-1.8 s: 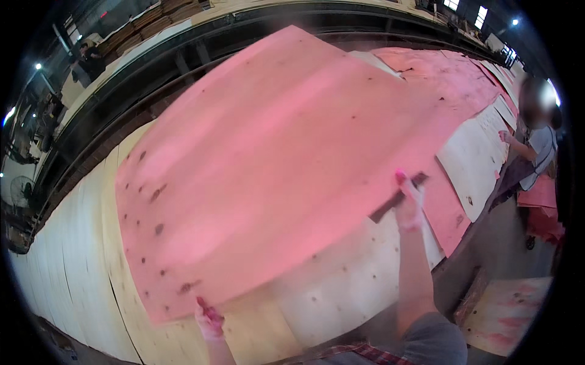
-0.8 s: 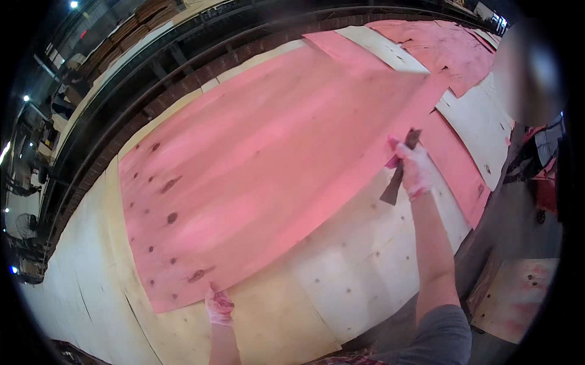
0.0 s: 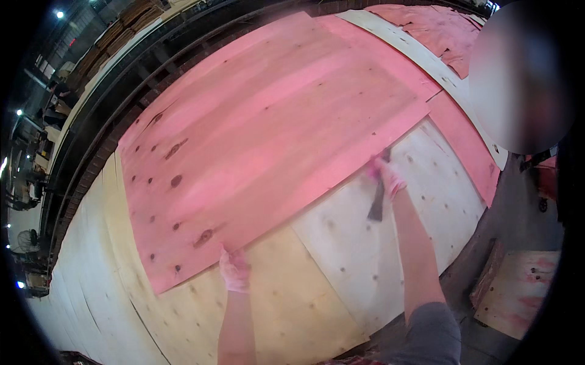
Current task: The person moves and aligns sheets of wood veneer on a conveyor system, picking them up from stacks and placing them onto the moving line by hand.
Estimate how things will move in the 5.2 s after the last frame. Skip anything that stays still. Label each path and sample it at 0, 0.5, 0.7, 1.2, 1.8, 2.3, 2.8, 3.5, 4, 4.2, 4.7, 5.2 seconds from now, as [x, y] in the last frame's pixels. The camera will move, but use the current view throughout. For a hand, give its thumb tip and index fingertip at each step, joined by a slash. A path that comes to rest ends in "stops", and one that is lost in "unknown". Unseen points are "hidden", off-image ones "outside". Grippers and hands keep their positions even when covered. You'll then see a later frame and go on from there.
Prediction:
large knotty pink veneer sheet: [261, 137] [240, 155] [232, 159] [205, 163] [128, 235] stops
dark flat metal veneer knife: [380, 185] [344, 206] [344, 202] [352, 196] [255, 323] outside outside outside hidden hidden hidden hidden
left hand: [226, 251]/[227, 242] [229, 254]/[228, 245] [230, 246]/[232, 241] [237, 251]/[241, 245] [177, 364]/[166, 360] outside outside outside outside outside unknown
right hand: [376, 157]/[373, 158] [348, 175]/[346, 172] [347, 172]/[345, 169] [361, 162]/[354, 162] [246, 301]/[243, 305] outside outside outside [119, 363]/[119, 363] outside outside outside

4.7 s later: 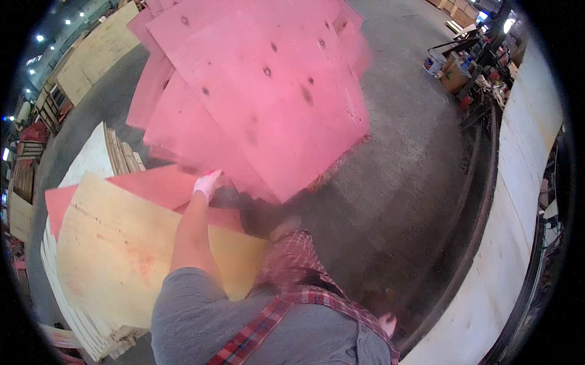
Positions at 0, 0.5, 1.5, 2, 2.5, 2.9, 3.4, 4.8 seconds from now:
bright pink veneer sheet: [265, 82] [259, 80] [289, 39] [415, 41] [537, 177] outside outside hidden
dark flat metal veneer knife: hidden hidden [384, 225] [369, 210] [346, 342] outside hidden hidden
left hand: [219, 171]/[217, 173] [202, 105]/[197, 108] [274, 103]/[274, 105] [407, 135]/[399, 134] [486, 306]/[483, 313] unknown
right hand: [393, 307]/[394, 308] [378, 315]/[374, 320] [377, 218]/[376, 219] [362, 204]/[356, 204] [373, 267]/[375, 263] outside unknown

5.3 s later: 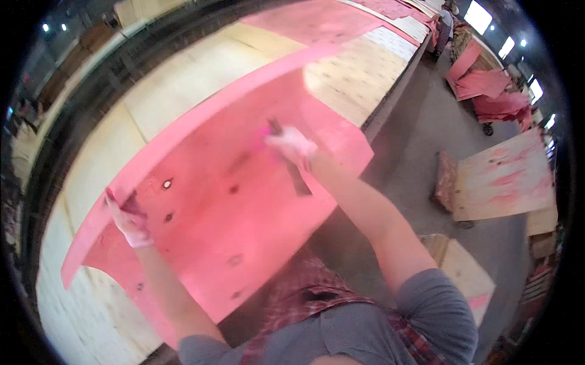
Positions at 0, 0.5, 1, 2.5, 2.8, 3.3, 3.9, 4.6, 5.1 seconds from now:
bright pink veneer sheet: [224, 196] [232, 181] [233, 169] [221, 87] [231, 84] [223, 87] [192, 90] stops
dark flat metal veneer knife: [289, 158] [366, 188] [374, 102] [328, 70] [338, 69] [318, 75] [311, 78] [289, 164] [205, 292]
left hand: [124, 203]/[110, 193] [185, 294]/[187, 286] [209, 301]/[216, 297] [217, 121]/[217, 123] [221, 112]/[222, 114] [210, 119]/[210, 121] [231, 117]/[244, 119] [372, 353]/[376, 347] outside
right hand: [268, 134]/[266, 134] [370, 172]/[366, 176] [357, 105]/[359, 106] [328, 53]/[325, 55] [334, 52]/[333, 56] [308, 59]/[308, 62] [300, 61]/[298, 65] [267, 164]/[274, 170] [199, 298]/[211, 299]

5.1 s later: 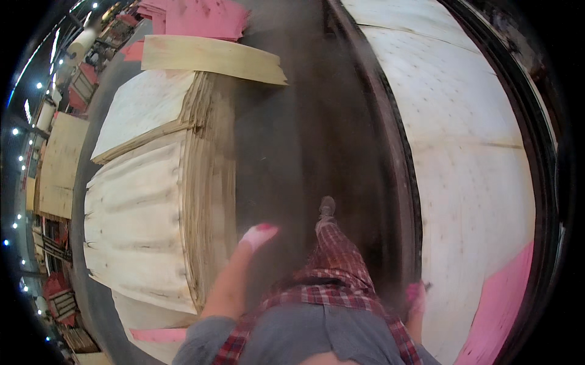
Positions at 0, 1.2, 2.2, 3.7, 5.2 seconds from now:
pink veneer sheet with brown streaks: [203, 16] [203, 16] [189, 15] outside outside
dark flat metal veneer knife: [422, 292] hidden outside hidden hidden
left hand: [274, 230]/[272, 231] [257, 14]/[251, 19] [172, 28]/[168, 30] outside outside
right hand: [423, 282]/[413, 284] [333, 39]/[335, 42] outside outside outside

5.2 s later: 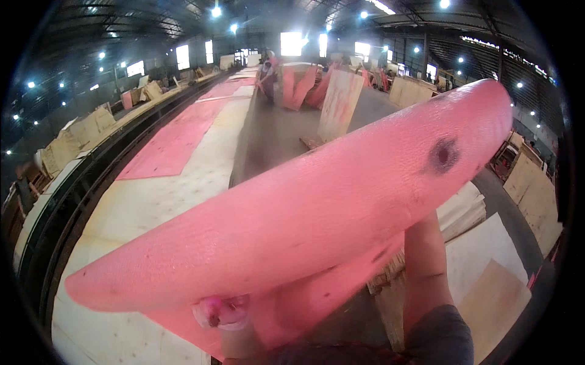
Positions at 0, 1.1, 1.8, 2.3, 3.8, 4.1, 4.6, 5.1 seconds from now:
pink veneer sheet with brown streaks: [302, 233] [262, 123] [261, 96] [240, 105] [237, 112] [239, 119] [238, 123] [240, 127]
dark flat metal veneer knife: hidden hidden [270, 90] [265, 95] [259, 92] [259, 96] [257, 97] [258, 92]
left hand: [196, 287]/[196, 260] [249, 120]/[247, 120] [260, 95]/[259, 92] [228, 93]/[226, 94] [248, 104]/[248, 110] [248, 110]/[249, 114] [250, 110]/[250, 113] [264, 123]/[263, 127]
right hand: [406, 146]/[399, 144] [274, 105]/[272, 107] [265, 82]/[263, 82] [261, 93]/[260, 94] [254, 93]/[255, 94] [255, 97]/[256, 98] [255, 99]/[256, 99] [254, 94]/[255, 94]

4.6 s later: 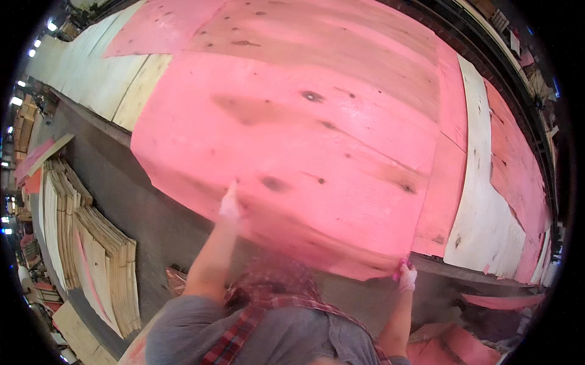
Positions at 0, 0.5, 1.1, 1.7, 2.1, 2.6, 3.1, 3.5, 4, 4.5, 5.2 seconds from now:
pink veneer sheet with brown streaks: [288, 151] [303, 164] [281, 184] [304, 121] [289, 137] [312, 141] [307, 116] stops
narrow pink veneer offcut: hidden hidden hidden hidden hidden [305, 146] [263, 234] [213, 238] [134, 254] [62, 139] [108, 111]
dark flat metal veneer knife: [405, 269] [413, 285] [419, 339] [289, 212] [292, 200] [369, 259] [335, 291] [284, 335] [216, 284] [112, 127] [122, 174]
left hand: [228, 184]/[239, 185] [230, 225]/[238, 220] [182, 251]/[188, 243] [250, 82]/[259, 83] [262, 107]/[270, 106] [264, 130]/[272, 130] [184, 224]/[199, 217] [168, 251]/[173, 249] [105, 249]/[108, 244] [42, 131]/[48, 121] [87, 128]/[95, 127]
right hand: [403, 259]/[403, 262] [416, 265]/[415, 269] [447, 336]/[440, 327] [283, 216]/[295, 216] [284, 196]/[290, 210] [392, 246]/[385, 238] [362, 284]/[360, 274] [299, 329]/[298, 322] [221, 281]/[231, 269] [105, 103]/[113, 98] [130, 150]/[137, 153]

